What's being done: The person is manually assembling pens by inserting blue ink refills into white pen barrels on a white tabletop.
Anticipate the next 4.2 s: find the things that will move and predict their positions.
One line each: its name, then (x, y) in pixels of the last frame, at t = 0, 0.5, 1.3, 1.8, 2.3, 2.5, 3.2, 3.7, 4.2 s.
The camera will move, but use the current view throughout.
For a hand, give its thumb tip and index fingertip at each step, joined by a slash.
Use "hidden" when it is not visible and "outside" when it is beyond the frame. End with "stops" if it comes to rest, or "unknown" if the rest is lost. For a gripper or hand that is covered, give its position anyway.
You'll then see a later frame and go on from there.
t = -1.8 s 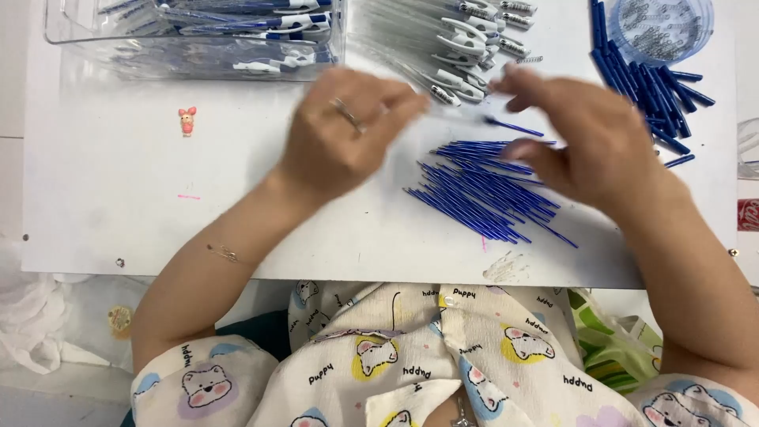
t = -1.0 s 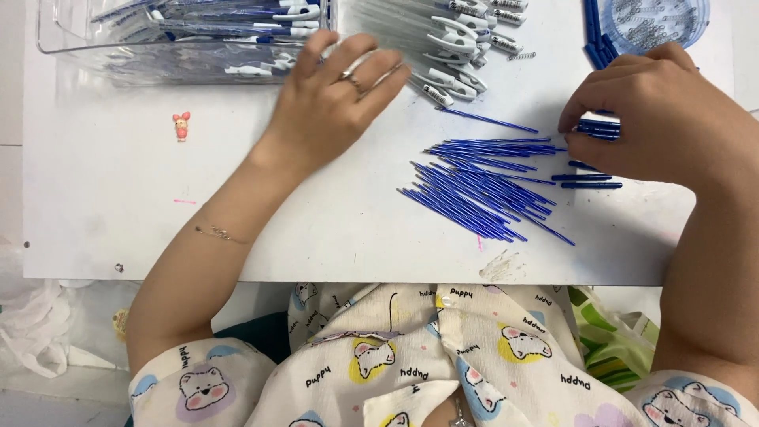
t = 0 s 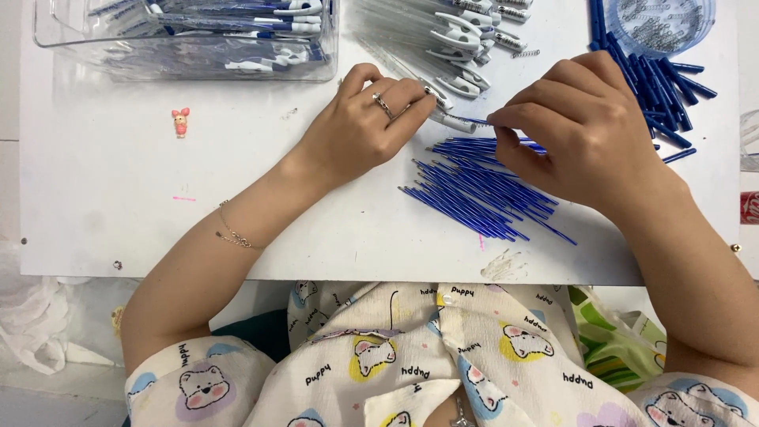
clear pen barrel with white clip: (434, 114) (423, 106) (407, 107) (412, 111) (402, 89) (402, 89) (408, 96) (413, 103) (420, 116)
thin blue ink refill: (480, 121) (480, 121) (496, 92) (493, 95) (462, 51) (399, 89) (400, 97) (404, 103) hidden
short dark blue tube: hidden hidden hidden hidden hidden hidden (570, 69) (494, 96) (491, 106)
left hand: (414, 93)/(428, 101) (410, 93)/(420, 92) (385, 97)/(390, 98) (393, 98)/(391, 108) (385, 95)/(399, 86) (384, 95)/(398, 85) (389, 98)/(401, 88) (390, 97)/(402, 91) (408, 107)/(413, 103)
right hand: (494, 115)/(497, 124) (499, 119)/(500, 97) (543, 64)/(542, 81) (529, 72)/(533, 85) unknown

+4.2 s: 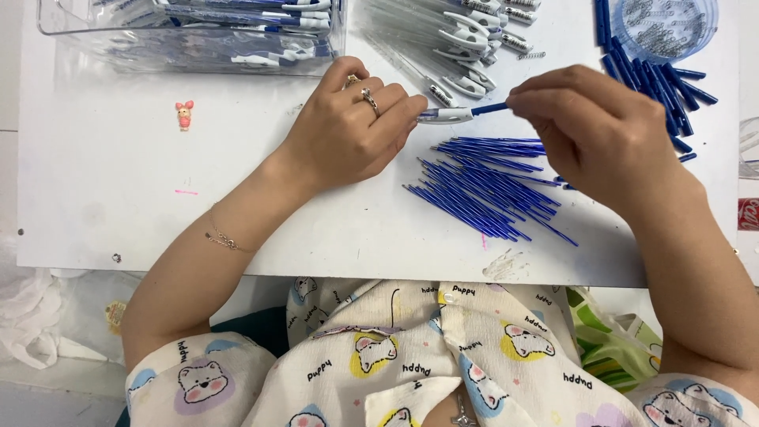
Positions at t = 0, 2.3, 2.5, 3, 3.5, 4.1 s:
clear pen barrel with white clip: hidden (416, 92) (410, 102) (429, 108) (431, 109) (426, 101)
small metal spring: (533, 55) (533, 55) (535, 57) (485, 125) (479, 127) hidden
left hand: (415, 106)/(421, 102) (376, 65)/(402, 81) (381, 69)/(398, 88) (402, 81)/(416, 96) (404, 83)/(416, 97) (403, 78)/(414, 90)
right hand: (533, 102)/(514, 110) (558, 50)/(559, 34) (547, 59)/(549, 49) (500, 130)/(502, 130) (489, 135)/(493, 133) (496, 157)/(496, 139)

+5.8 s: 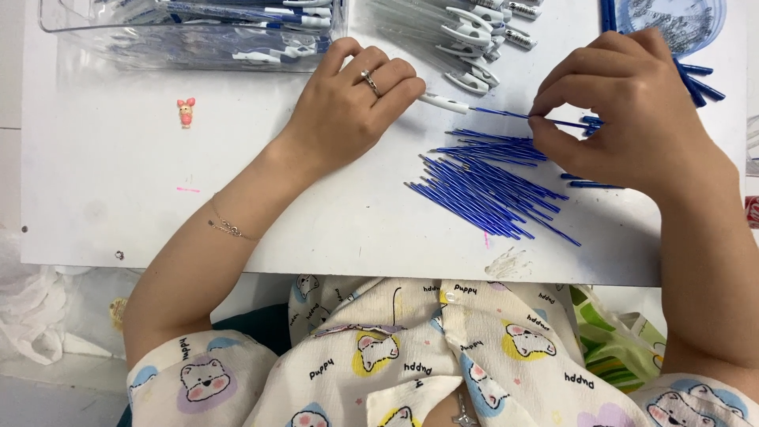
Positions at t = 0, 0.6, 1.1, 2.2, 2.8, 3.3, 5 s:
clear pen barrel with white clip: (427, 98) (431, 77) (427, 86) (434, 109) (444, 123) (452, 123) hidden
thin blue ink refill: (524, 116) (504, 42) (418, 90) hidden hidden hidden hidden
short dark blue tube: hidden (612, 121) (606, 119) (526, 98) (489, 121) hidden hidden
left hand: (399, 72)/(412, 87) (409, 88)/(427, 68) (403, 86)/(425, 72) (407, 81)/(425, 98) (423, 106)/(434, 114) (434, 115)/(445, 115) unknown
right hand: (533, 117)/(538, 121) (655, 32)/(636, 28) (594, 131)/(591, 121) (547, 101)/(525, 86) (501, 131)/(496, 132) (486, 139)/(484, 116) unknown

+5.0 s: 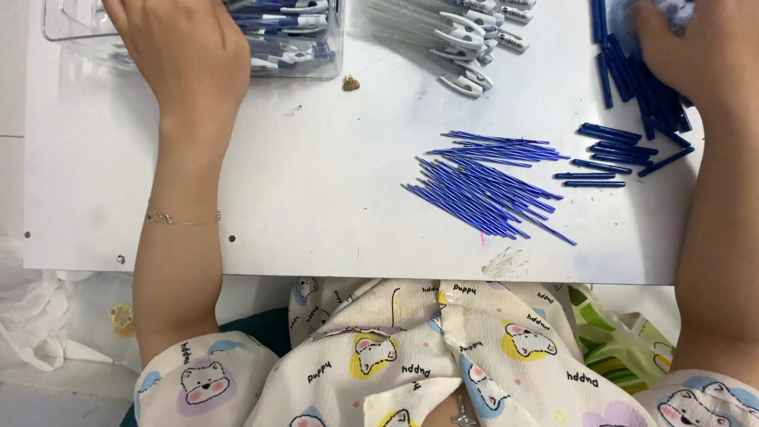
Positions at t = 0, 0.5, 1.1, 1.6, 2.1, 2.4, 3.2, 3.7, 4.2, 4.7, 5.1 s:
clear pen barrel with white clip: hidden hidden hidden hidden hidden hidden (450, 90) (462, 96) (473, 95) (479, 107) (476, 104)

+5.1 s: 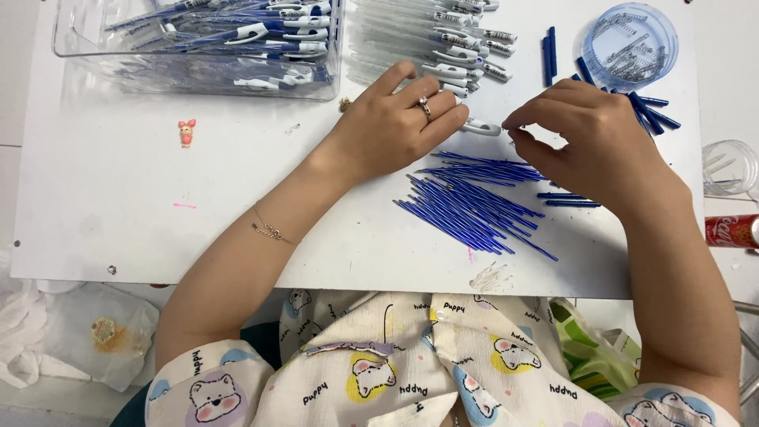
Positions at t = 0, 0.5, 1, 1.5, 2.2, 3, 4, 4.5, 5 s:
clear pen barrel with white clip: (465, 125) (466, 125) (461, 118) (461, 116) (459, 113) (465, 109) (458, 74) (458, 75) (466, 94)
thin blue ink refill: hidden hidden hidden (541, 131) (550, 126) (547, 98) hidden hidden hidden
short dark blue tube: hidden hidden hidden hidden hidden hidden (550, 79) (569, 78) (527, 82)
left hand: (451, 105)/(452, 112) (453, 106)/(451, 113) (446, 96)/(456, 102) (439, 90)/(446, 99) (437, 86)/(443, 96) (447, 94)/(460, 93) (436, 74)/(448, 60) (418, 75)/(446, 61) (434, 84)/(456, 81)
right hand: (519, 130)/(509, 130) (514, 123)/(508, 122) (524, 178)/(521, 156) (577, 137)/(577, 126) (597, 129)/(601, 120) (596, 95)/(592, 95) (537, 80)/(542, 68) (565, 86)/(557, 59) (533, 78)/(540, 74)

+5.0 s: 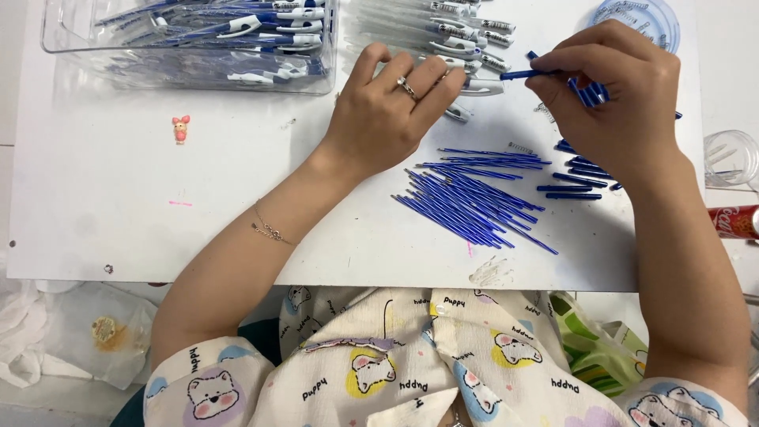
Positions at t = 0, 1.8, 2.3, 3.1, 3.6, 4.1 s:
short dark blue tube: (525, 74) (516, 100) hidden hidden hidden hidden
small metal spring: (519, 146) (519, 146) (521, 148) (475, 144) (451, 118) (458, 116)
thin blue ink refill: hidden hidden hidden hidden (495, 130) (514, 111)
left hand: (431, 77)/(453, 73) (453, 71)/(455, 65) unknown
right hand: (532, 70)/(539, 65) (536, 79)/(513, 66) (529, 152)/(528, 147) (485, 142)/(484, 138) (511, 130)/(508, 130) (538, 111)/(535, 105)

